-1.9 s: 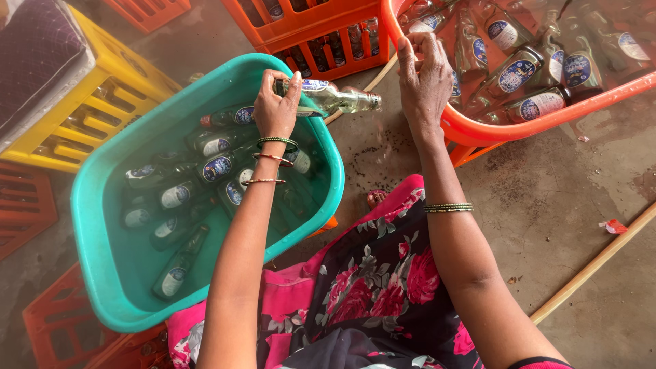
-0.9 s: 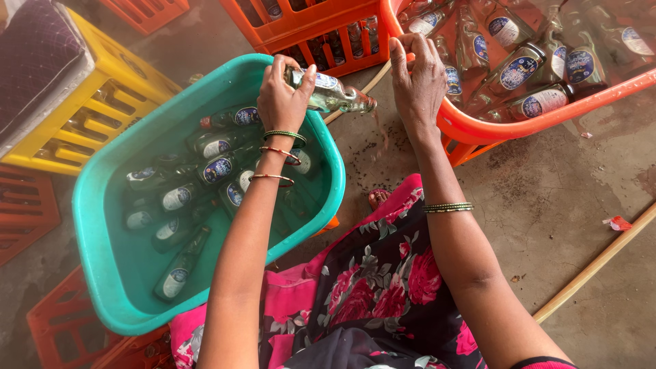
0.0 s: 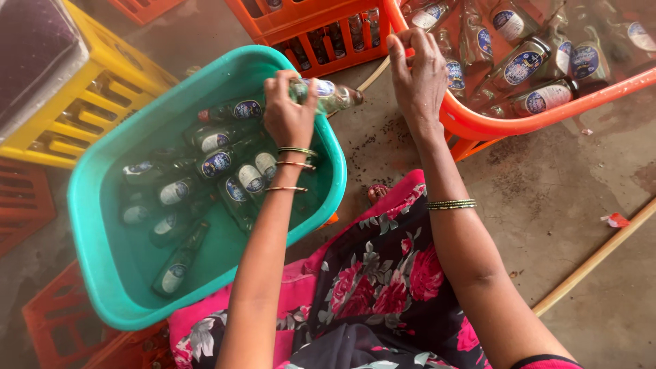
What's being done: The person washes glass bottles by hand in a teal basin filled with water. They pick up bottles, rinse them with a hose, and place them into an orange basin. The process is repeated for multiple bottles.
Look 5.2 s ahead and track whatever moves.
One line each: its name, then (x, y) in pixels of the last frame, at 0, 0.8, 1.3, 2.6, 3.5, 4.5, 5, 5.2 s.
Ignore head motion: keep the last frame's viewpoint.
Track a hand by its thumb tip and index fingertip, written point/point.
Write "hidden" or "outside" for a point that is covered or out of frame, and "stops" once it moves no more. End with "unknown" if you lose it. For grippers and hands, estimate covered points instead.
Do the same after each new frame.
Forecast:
clear glass bottle with blue and white label: (326, 95) (281, 193) (299, 191) (309, 200) stops
left hand: (312, 80)/(294, 81) (272, 221)/(254, 196) (288, 224)/(269, 197) (299, 235)/(283, 205) stops
right hand: (388, 39)/(400, 45) (318, 176)/(310, 163) (337, 181)/(329, 165) (344, 180)/(334, 166) stops

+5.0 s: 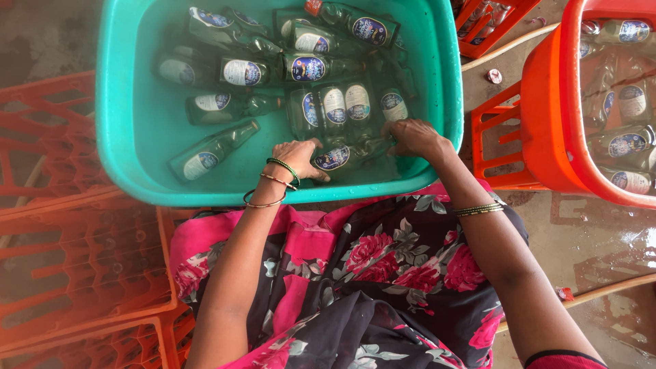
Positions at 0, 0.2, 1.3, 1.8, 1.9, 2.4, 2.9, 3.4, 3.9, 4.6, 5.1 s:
clear glass bottle with blue and white label: (348, 155) (348, 154) (331, 105) (338, 110) (342, 104) (346, 110) (354, 112) (421, 76) (444, 62) (457, 52) (462, 48)
left hand: (325, 184)/(318, 147) (325, 184)/(318, 147) (290, 84)/(286, 92) (299, 93)/(298, 110) (300, 92)/(306, 115) (303, 92)/(310, 115) (308, 95)/(318, 112) (386, 47)/(377, 60) (421, 23)/(403, 33) (457, 9)/(429, 5) (465, 2)/outside
right hand: (392, 155)/(387, 135) (390, 157)/(385, 136) (384, 80)/(391, 95) (394, 83)/(399, 101) (398, 80)/(405, 103) (405, 83)/(409, 100) (413, 82)/(419, 100) (503, 69)/(485, 64) (577, 60)/(556, 55) (574, 57)/(551, 48) (572, 55)/(545, 46)

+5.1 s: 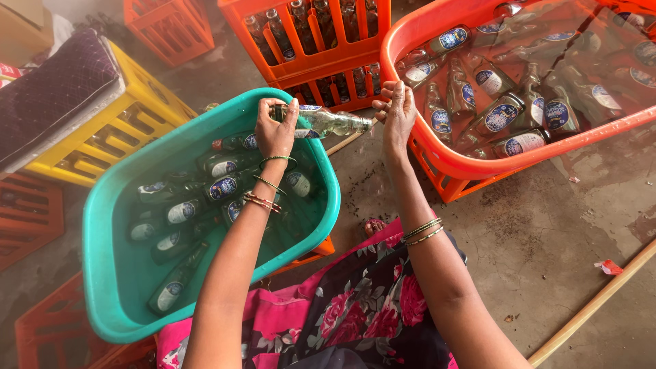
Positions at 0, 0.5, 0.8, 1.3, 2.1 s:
left hand: (298, 96)/(282, 103) (297, 94)/(281, 101) (299, 92)/(281, 98) (300, 90)/(279, 95) (309, 94)/(292, 89)
right hand: (403, 83)/(387, 85) (402, 83)/(385, 86) (401, 82)/(383, 86) (398, 83)/(380, 88) (375, 92)/(365, 93)

